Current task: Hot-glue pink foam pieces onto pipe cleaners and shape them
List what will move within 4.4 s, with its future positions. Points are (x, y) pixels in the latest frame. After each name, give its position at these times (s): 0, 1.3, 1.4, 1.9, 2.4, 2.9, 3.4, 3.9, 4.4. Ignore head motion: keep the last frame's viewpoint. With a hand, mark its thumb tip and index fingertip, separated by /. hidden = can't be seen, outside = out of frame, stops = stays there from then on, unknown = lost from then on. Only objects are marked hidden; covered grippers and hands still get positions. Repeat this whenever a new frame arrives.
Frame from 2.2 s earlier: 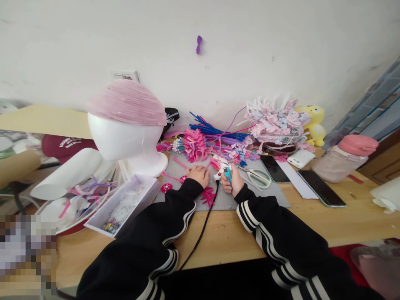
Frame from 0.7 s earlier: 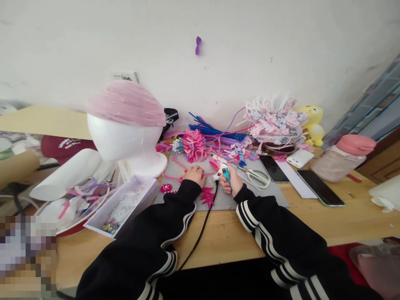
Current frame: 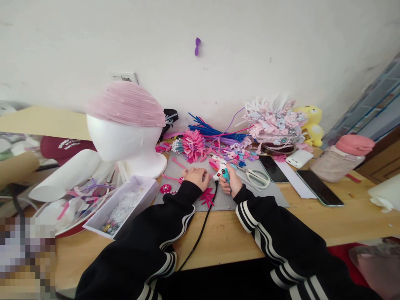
left hand: (208, 175)/(206, 176) (206, 176)/(206, 178) (206, 175)/(206, 175) (201, 172)/(204, 175) (204, 171)/(203, 181) (207, 175)/(206, 184) (209, 176)/(206, 185) (209, 175)/(206, 185) (212, 175)/(210, 184)
right hand: (226, 164)/(225, 179) (227, 164)/(227, 178) (227, 164)/(227, 178) (226, 166)/(227, 179) (224, 169)/(226, 179) (223, 169)/(225, 179) (223, 171)/(224, 180) (222, 170)/(224, 180) (213, 176)/(215, 178)

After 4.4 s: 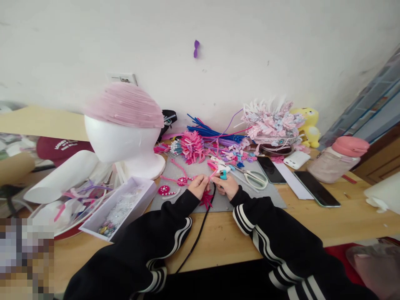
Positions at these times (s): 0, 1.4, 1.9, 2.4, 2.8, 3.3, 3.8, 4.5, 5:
left hand: (210, 176)/(208, 185) (212, 181)/(209, 188) (212, 182)/(208, 189) (213, 182)/(209, 188) (213, 182)/(209, 188) (213, 182)/(208, 188) (207, 184)/(205, 188) (204, 177)/(204, 185) (204, 174)/(206, 173)
right hand: (212, 177)/(213, 179) (223, 166)/(225, 180) unknown

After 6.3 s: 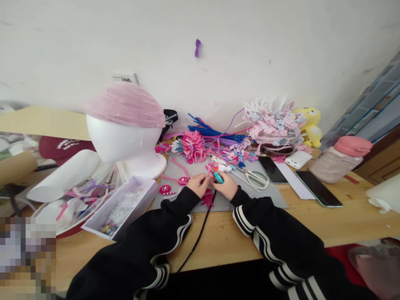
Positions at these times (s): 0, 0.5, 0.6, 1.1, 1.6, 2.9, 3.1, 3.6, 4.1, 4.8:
teal lighter: (219, 178) (231, 166) (228, 173) (226, 176) hidden (225, 179) (225, 177) stops
right hand: (210, 183)/(212, 178) (228, 165)/(224, 168) (225, 165)/(222, 167) (224, 165)/(226, 181) unknown

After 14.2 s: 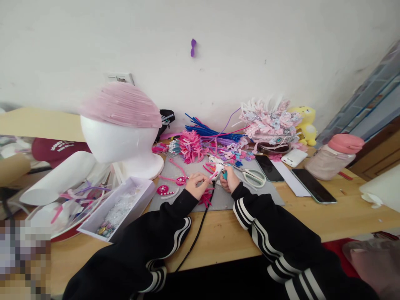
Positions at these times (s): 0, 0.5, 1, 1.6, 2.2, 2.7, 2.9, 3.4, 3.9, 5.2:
short pink strip: (213, 176) (213, 177) (214, 177) (214, 177) (213, 177) (209, 178) (202, 175) hidden hidden (210, 175)
left hand: (209, 179)/(211, 185) (210, 180)/(212, 186) (210, 180)/(212, 186) (210, 180)/(212, 186) (210, 181)/(212, 186) (206, 179)/(208, 183) (198, 178)/(198, 180) (204, 175)/(210, 169) (200, 174)/(208, 169) (209, 174)/(210, 173)
right hand: (224, 166)/(225, 178) (221, 163)/(223, 179) (220, 165)/(223, 180) (220, 165)/(223, 180) (220, 167)/(222, 181) (233, 162)/(226, 177) (233, 161)/(224, 170) (226, 163)/(222, 168) (224, 163)/(221, 169) (224, 164)/(225, 179)

